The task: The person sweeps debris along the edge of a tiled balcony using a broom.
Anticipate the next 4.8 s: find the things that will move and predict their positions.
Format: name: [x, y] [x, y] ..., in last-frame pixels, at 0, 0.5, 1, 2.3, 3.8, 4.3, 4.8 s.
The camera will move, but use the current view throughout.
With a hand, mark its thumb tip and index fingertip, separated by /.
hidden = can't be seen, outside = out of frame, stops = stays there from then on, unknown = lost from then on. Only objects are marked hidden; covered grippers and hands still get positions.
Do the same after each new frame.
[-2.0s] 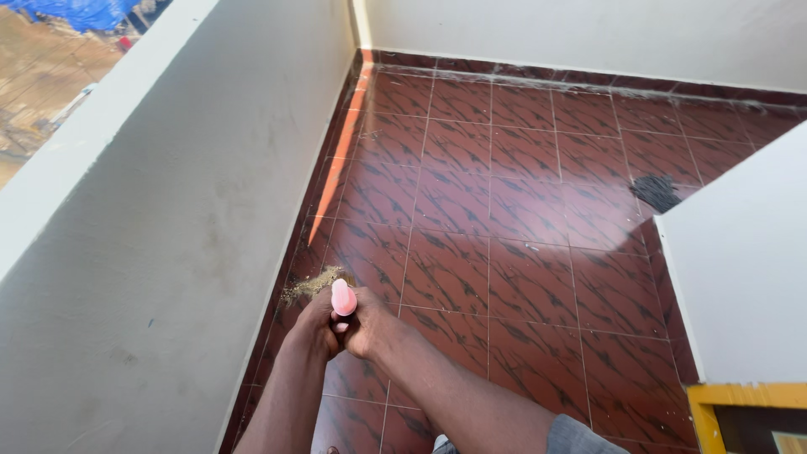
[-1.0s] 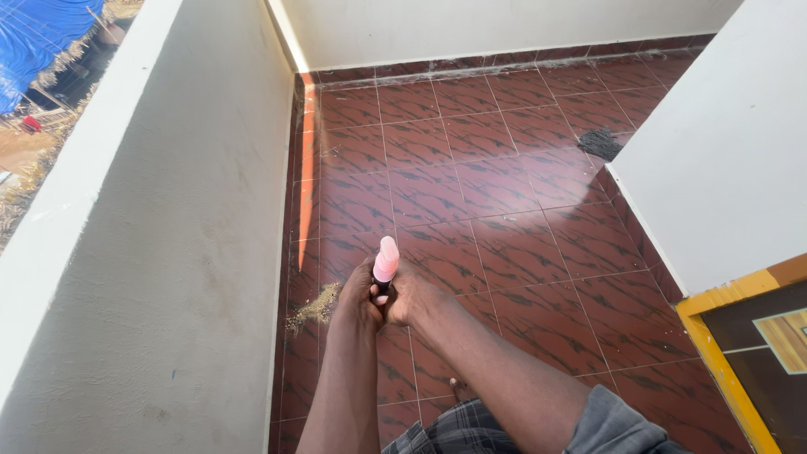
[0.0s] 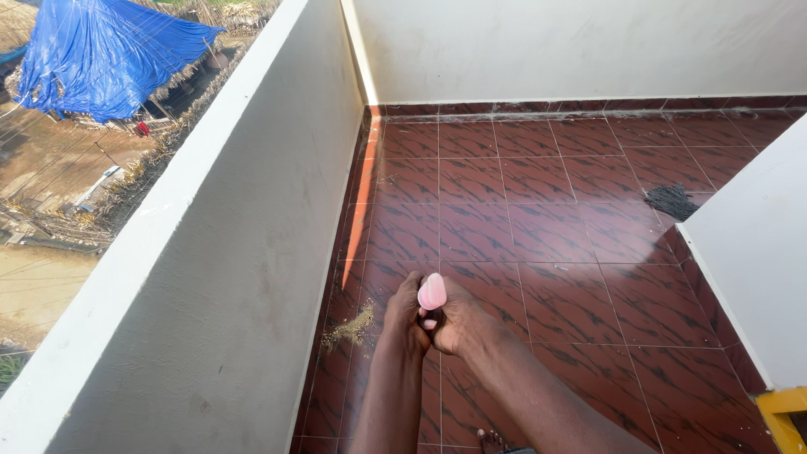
grass broom with pink handle: [430, 299] [417, 328] [427, 305] [425, 303] [483, 302] [462, 309] [410, 317]
left hand: [420, 271]/[422, 286] [409, 311]/[414, 321] [410, 278]/[423, 292] [408, 280]/[423, 288] [466, 302]/[480, 311] [453, 315]/[467, 317] [403, 319]/[419, 317]
right hand: [423, 283]/[423, 287] [410, 319]/[411, 324] [415, 288]/[419, 294] [415, 285]/[412, 292] [474, 305]/[469, 308] [477, 299]/[457, 314] [421, 308]/[404, 319]

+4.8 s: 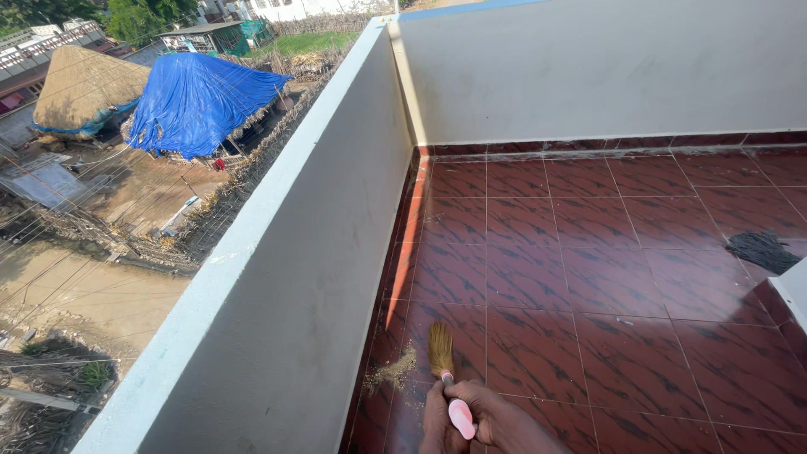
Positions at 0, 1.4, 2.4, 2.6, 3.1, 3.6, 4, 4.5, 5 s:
grass broom with pink handle: [449, 383] [444, 392] [544, 430] [510, 424] [427, 424] [452, 384] [475, 408] [475, 390] [486, 396]
left hand: [442, 378]/[459, 377] [453, 384]/[461, 396] [522, 408]/[539, 423] [492, 410]/[509, 424] [428, 415]/[445, 426] [453, 385]/[465, 394] [460, 396]/[477, 408] [465, 393]/[480, 405] [488, 403]/[502, 414]
right hand: [460, 386]/[440, 396] [481, 442]/[462, 403] [546, 429]/[517, 432] [508, 429]/[485, 435] outside/[411, 447] [452, 399]/[444, 407] [462, 400]/[459, 406] [498, 410]/[478, 407] [522, 436]/[509, 432]

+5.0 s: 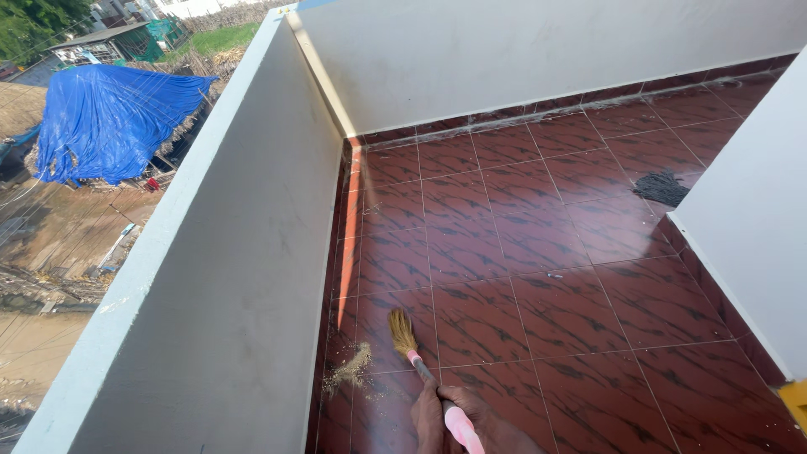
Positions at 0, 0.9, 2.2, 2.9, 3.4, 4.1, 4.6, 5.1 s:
grass broom with pink handle: [424, 372] [650, 391] [632, 371] [541, 352] [657, 353] [517, 359] [519, 337] [517, 316]
left hand: [428, 377]/[444, 384] [649, 387]/[658, 409] [618, 364]/[626, 374] [567, 353]/[573, 360] [643, 349]/[650, 360] [522, 359]/[534, 368] [505, 315]/[511, 324] [499, 305]/[507, 308]
right hand: [454, 402]/[445, 401] [656, 405]/[644, 410] [637, 368]/[624, 375] [583, 372]/[578, 382] [660, 358]/[646, 364] [535, 365]/[517, 372] [516, 325]/[509, 334] [514, 306]/[524, 314]

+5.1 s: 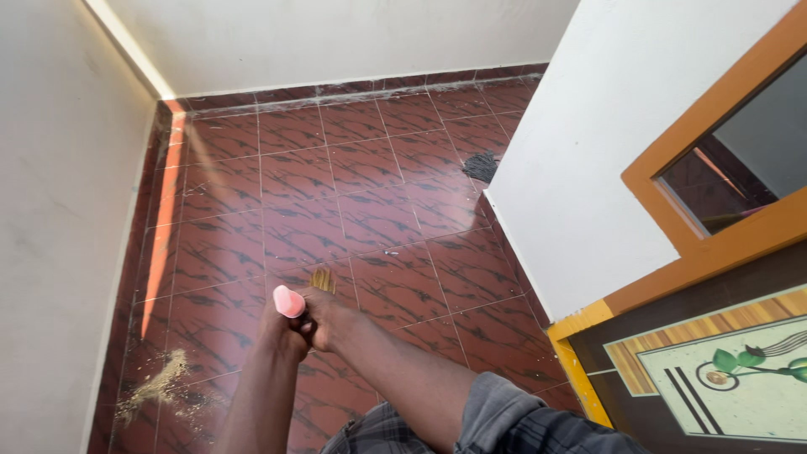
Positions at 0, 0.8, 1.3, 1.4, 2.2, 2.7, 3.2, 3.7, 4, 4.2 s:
grass broom with pink handle: [299, 303] [351, 262] [336, 297] [332, 301] [312, 267] [319, 275] [359, 239] [341, 249] [350, 251] [350, 259]
left hand: [286, 292]/[300, 293] [336, 250]/[343, 254] [326, 280]/[334, 284] [320, 282]/[329, 284] [321, 258]/[332, 266] [340, 248]/[345, 260] [348, 225]/[359, 230] [347, 241]/[351, 252] stops
right hand: [284, 295]/[293, 302] [340, 257]/[338, 262] [320, 287]/[317, 293] [317, 293]/[315, 299] [326, 272]/[320, 278] [341, 256]/[334, 262] [356, 240]/[351, 245] [347, 250]/[340, 263] [344, 244]/[338, 257] [342, 249]/[333, 260]

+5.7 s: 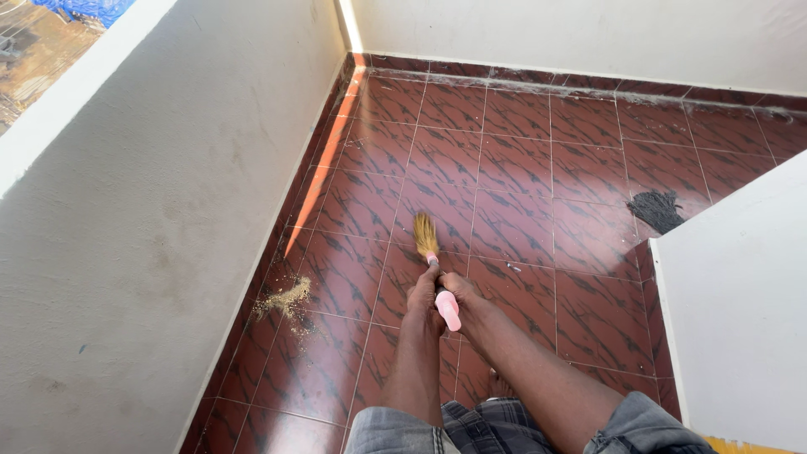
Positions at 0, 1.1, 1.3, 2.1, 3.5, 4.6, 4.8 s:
grass broom with pink handle: [435, 269] [457, 255] [450, 259] [433, 270] [422, 256] [433, 237] [438, 250]
left hand: [435, 264]/[443, 272] [451, 241]/[458, 245] [443, 243]/[445, 253] [427, 253]/[433, 259] [444, 255]/[445, 262] [444, 238]/[448, 245] [433, 244]/[441, 247]
right hand: [426, 274]/[410, 278] [447, 252]/[434, 256] [444, 253]/[431, 258] [424, 264]/[412, 268] [441, 264]/[431, 267] [442, 247]/[432, 252] [430, 256]/[420, 262]

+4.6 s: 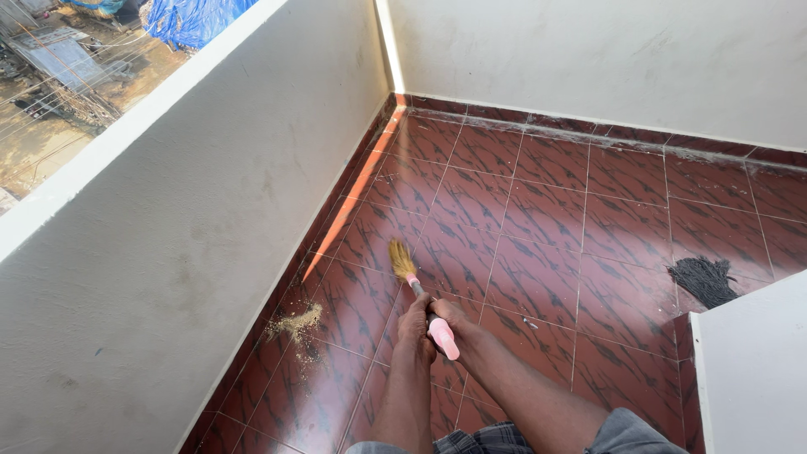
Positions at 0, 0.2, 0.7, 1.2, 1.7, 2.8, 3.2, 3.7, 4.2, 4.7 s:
grass broom with pink handle: [419, 291] [422, 306] [375, 317] [410, 333] [411, 294] [412, 317] [387, 325] [385, 321] [369, 300] [398, 303]
left hand: [428, 294]/[434, 301] [416, 300]/[426, 303] [394, 322]/[399, 329] [405, 322]/[416, 326] [428, 297]/[431, 305] [411, 299]/[418, 308] [398, 307]/[402, 309] [380, 310]/[394, 305] [374, 299]/[382, 299] [394, 287]/[403, 288]
right hand: [427, 302]/[416, 306] [412, 311]/[402, 315] [391, 330]/[380, 335] [403, 328]/[395, 321] [420, 306]/[410, 304] [411, 309]/[403, 316] [381, 316]/[372, 326] [374, 319]/[365, 327] [370, 300]/[364, 309] [388, 298]/[383, 307]

